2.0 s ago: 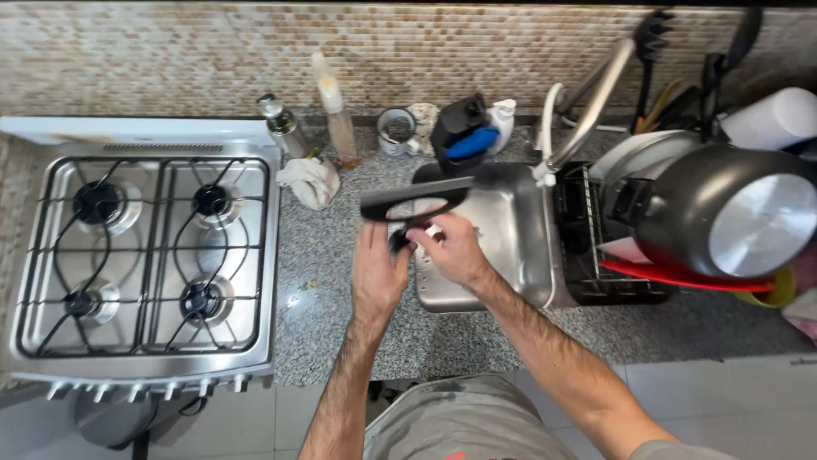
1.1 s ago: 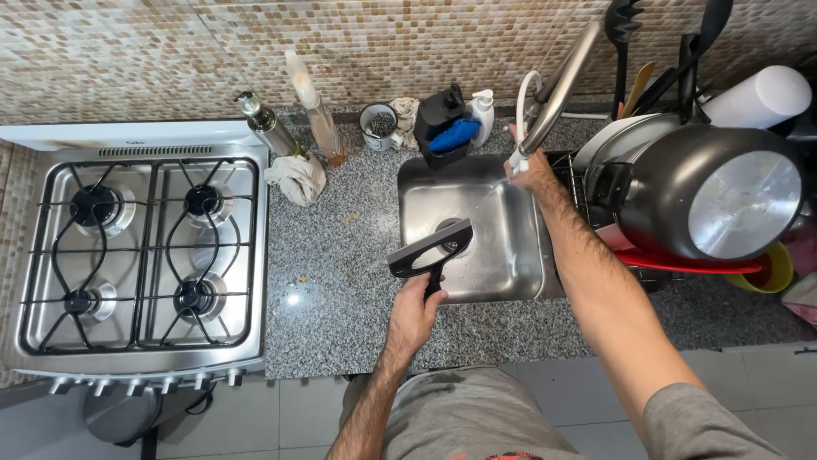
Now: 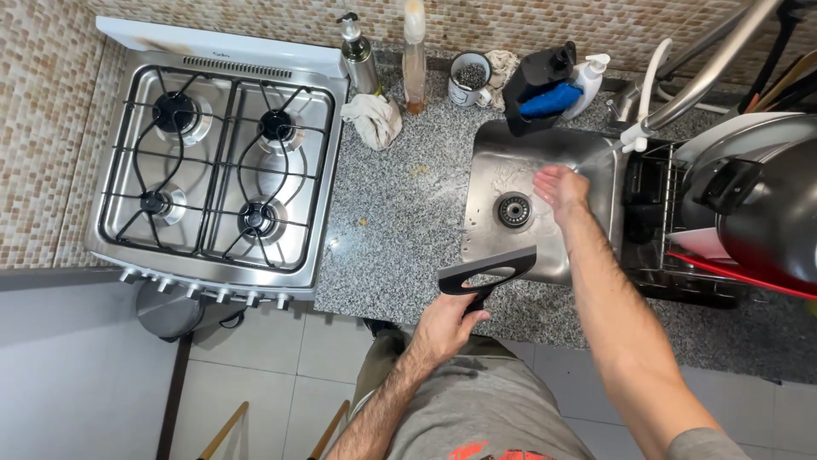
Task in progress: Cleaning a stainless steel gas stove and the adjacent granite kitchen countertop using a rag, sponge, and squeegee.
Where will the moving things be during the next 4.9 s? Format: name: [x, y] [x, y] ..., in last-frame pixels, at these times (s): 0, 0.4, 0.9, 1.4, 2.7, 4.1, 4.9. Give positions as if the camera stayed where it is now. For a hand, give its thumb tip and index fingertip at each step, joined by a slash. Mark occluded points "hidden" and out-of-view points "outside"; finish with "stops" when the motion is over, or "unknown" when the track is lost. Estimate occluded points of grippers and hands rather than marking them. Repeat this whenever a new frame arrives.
black squeegee: [485, 281] [466, 276] [423, 288] [423, 297] [376, 306] [327, 305] [371, 287]
blue sponge: [550, 100] [550, 100] [562, 96] [421, 187] [423, 206] [391, 256] [545, 93]
left hand: [485, 317]/[482, 291] [469, 315]/[466, 287] [433, 318]/[430, 301] [428, 330]/[423, 311] [394, 328]/[390, 309] [357, 327]/[353, 309] [397, 315]/[396, 297]
right hand: [559, 166]/[541, 169] [496, 169]/[497, 161] [557, 101]/[583, 86] [414, 213]/[414, 200] [425, 195]/[436, 199] [385, 260]/[392, 254] [608, 103]/[570, 90]

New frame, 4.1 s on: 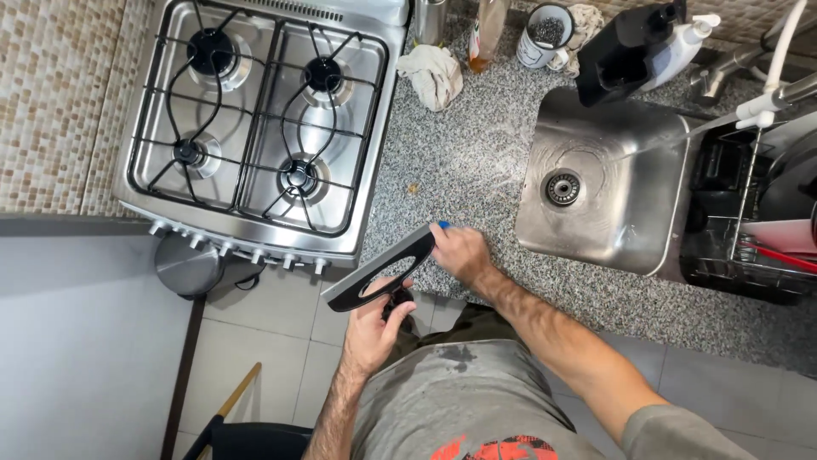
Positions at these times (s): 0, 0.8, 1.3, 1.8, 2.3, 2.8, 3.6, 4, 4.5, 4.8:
black squeegee: [384, 277] [434, 262] [468, 204] [536, 141] [553, 144] [560, 107] [461, 125] [458, 144] [428, 184] [457, 188]
blue sponge: [443, 227] [647, 56] stops
off-white rag: [431, 75] [431, 75] [431, 75] [431, 75] [447, 51] [434, 41] [446, 39] stops
left hand: [416, 302]/[411, 284] [461, 294]/[459, 274] [499, 250]/[493, 232] [464, 188]/[467, 179] [433, 64]/[429, 43] [428, 66]/[414, 38] [351, 277]/[357, 262] [345, 287]/[351, 273] [347, 301]/[353, 288] [363, 300]/[367, 288]
right hand: [432, 230]/[440, 225] [717, 74]/[664, 56] [600, 106]/[614, 94] [531, 190]/[550, 151] [545, 185]/[559, 168] [551, 145]/[565, 126] [445, 147]/[460, 135] [451, 176]/[469, 148] [463, 226]/[453, 194] [510, 213]/[496, 183]

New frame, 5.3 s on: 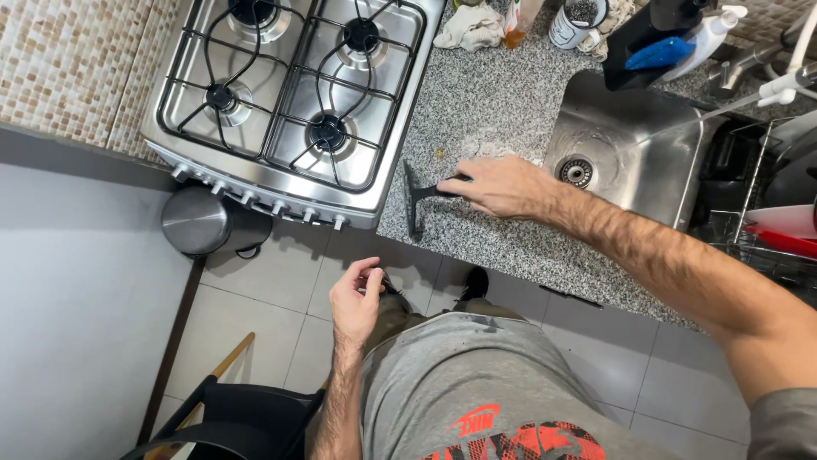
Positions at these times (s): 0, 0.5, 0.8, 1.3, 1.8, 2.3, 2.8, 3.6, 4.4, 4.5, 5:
black squeegee: [420, 197] [487, 161] [524, 143] [515, 132] [492, 151] [502, 198] [582, 166] [499, 144] [501, 149] [504, 161] [501, 151]
off-white rag: [470, 28] [470, 28] [470, 28] [470, 28] [470, 28] [470, 28] [470, 28] [421, 92] [392, 167] [395, 179] [401, 168]
left hand: [375, 274]/[377, 262] [390, 271]/[393, 260] [402, 263]/[406, 253] [404, 261]/[407, 251] [403, 257]/[405, 246] [406, 260]/[408, 251] [460, 118]/[462, 111] [392, 91]/[389, 88] [425, 190]/[434, 152] [429, 192]/[438, 153] [426, 193]/[442, 155]
right hand: [464, 192]/[447, 184] [548, 160]/[519, 143] [588, 146]/[564, 126] [566, 158]/[544, 131] [547, 163]/[520, 143] [558, 198]/[534, 185] [634, 191]/[624, 166] [541, 180]/[537, 153] [546, 191]/[544, 169] [546, 191]/[544, 170] [541, 187]/[540, 168]

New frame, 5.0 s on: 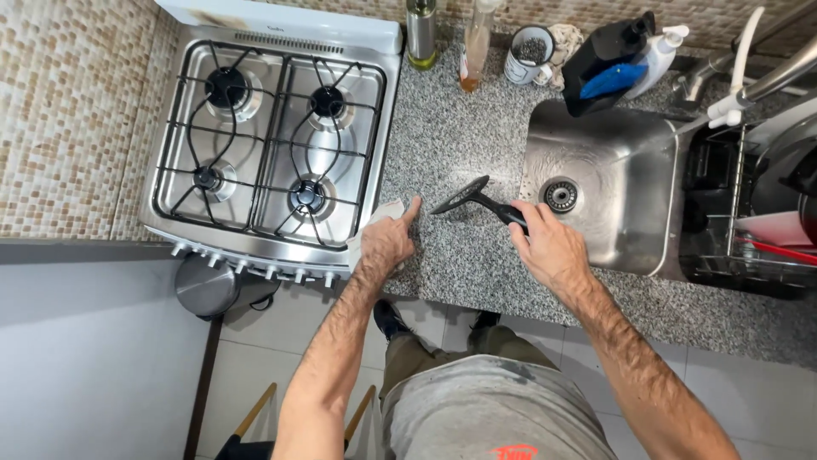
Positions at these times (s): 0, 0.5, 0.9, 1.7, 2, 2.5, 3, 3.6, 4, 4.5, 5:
black squeegee: [470, 195] [483, 193] [485, 196] [496, 210] [473, 192] [418, 120] [435, 220] [433, 233] [587, 201] [624, 216] [553, 226]
off-white rag: [378, 222] [383, 215] [377, 231] [379, 225] [387, 237] [340, 304] [341, 304] [329, 317] [387, 293] [447, 280] [466, 292]
left hand: [407, 240]/[418, 201] [392, 225]/[387, 209] [381, 225]/[383, 225] [407, 226]/[417, 218] [360, 215]/[366, 217] [320, 276]/[326, 270] [323, 274]/[329, 271] [302, 290]/[312, 288] [353, 261]/[360, 261] [400, 243]/[408, 244] [422, 258]/[429, 252]
right hand: [514, 226]/[511, 206] [528, 231]/[527, 209] [532, 235]/[531, 213] [543, 251]/[544, 230] [514, 231]/[513, 207] [422, 149]/[422, 127] [455, 241]/[448, 222] [476, 239]/[452, 225] [627, 226]/[618, 208] [653, 243]/[651, 230] [567, 156]/[622, 121]

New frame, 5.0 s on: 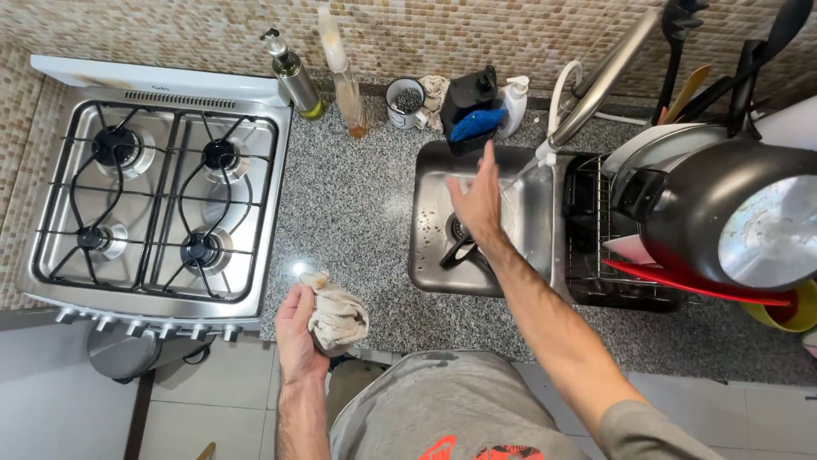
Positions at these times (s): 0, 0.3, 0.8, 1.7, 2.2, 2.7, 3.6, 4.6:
blue sponge: [477, 123] [482, 127] [490, 116] [487, 116] [440, 171] [357, 228] [351, 256] [305, 205]
off-white rag: [336, 318] [329, 346] [394, 255] [397, 125] [389, 265] [270, 393] [262, 392] [238, 418]
left hand: [305, 289]/[314, 283] [298, 322]/[305, 311] [395, 217]/[392, 175] [447, 111]/[482, 70] [385, 232]/[390, 211] [258, 369]/[264, 344] [254, 366]/[265, 344] [226, 398]/[234, 372]
right hand: [448, 182]/[489, 149] [462, 140]/[500, 116] [499, 126]/[523, 120] [488, 129]/[505, 123] [448, 183]/[454, 161] [352, 237]/[355, 225] [375, 260]/[344, 243] [325, 214]/[297, 202]

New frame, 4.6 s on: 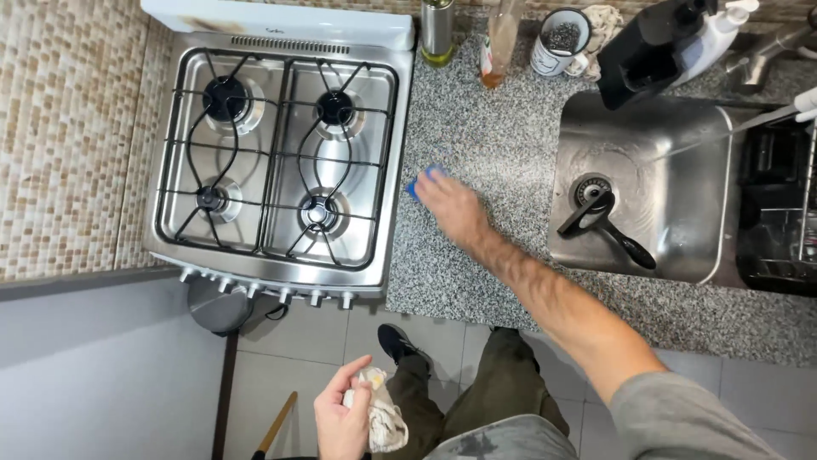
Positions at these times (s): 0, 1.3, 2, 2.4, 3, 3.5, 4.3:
blue sponge: [426, 184] [438, 200] [422, 240] [440, 247] [431, 298] [511, 248] [483, 258]
off-white rag: [382, 413] [392, 409] [377, 422] [360, 423] [363, 430] [365, 422] [376, 421]
left hand: [368, 390]/[373, 364] [380, 392]/[386, 372] [363, 398]/[370, 375] [349, 400]/[354, 375] [349, 401]/[355, 376] [353, 393]/[358, 367] [358, 400]/[361, 374]
right hand: [455, 197]/[428, 182] [435, 183]/[436, 192] [430, 218]/[425, 223] [435, 234]/[439, 240] [435, 276]/[434, 283] [505, 237]/[506, 244] [491, 239]/[492, 246]

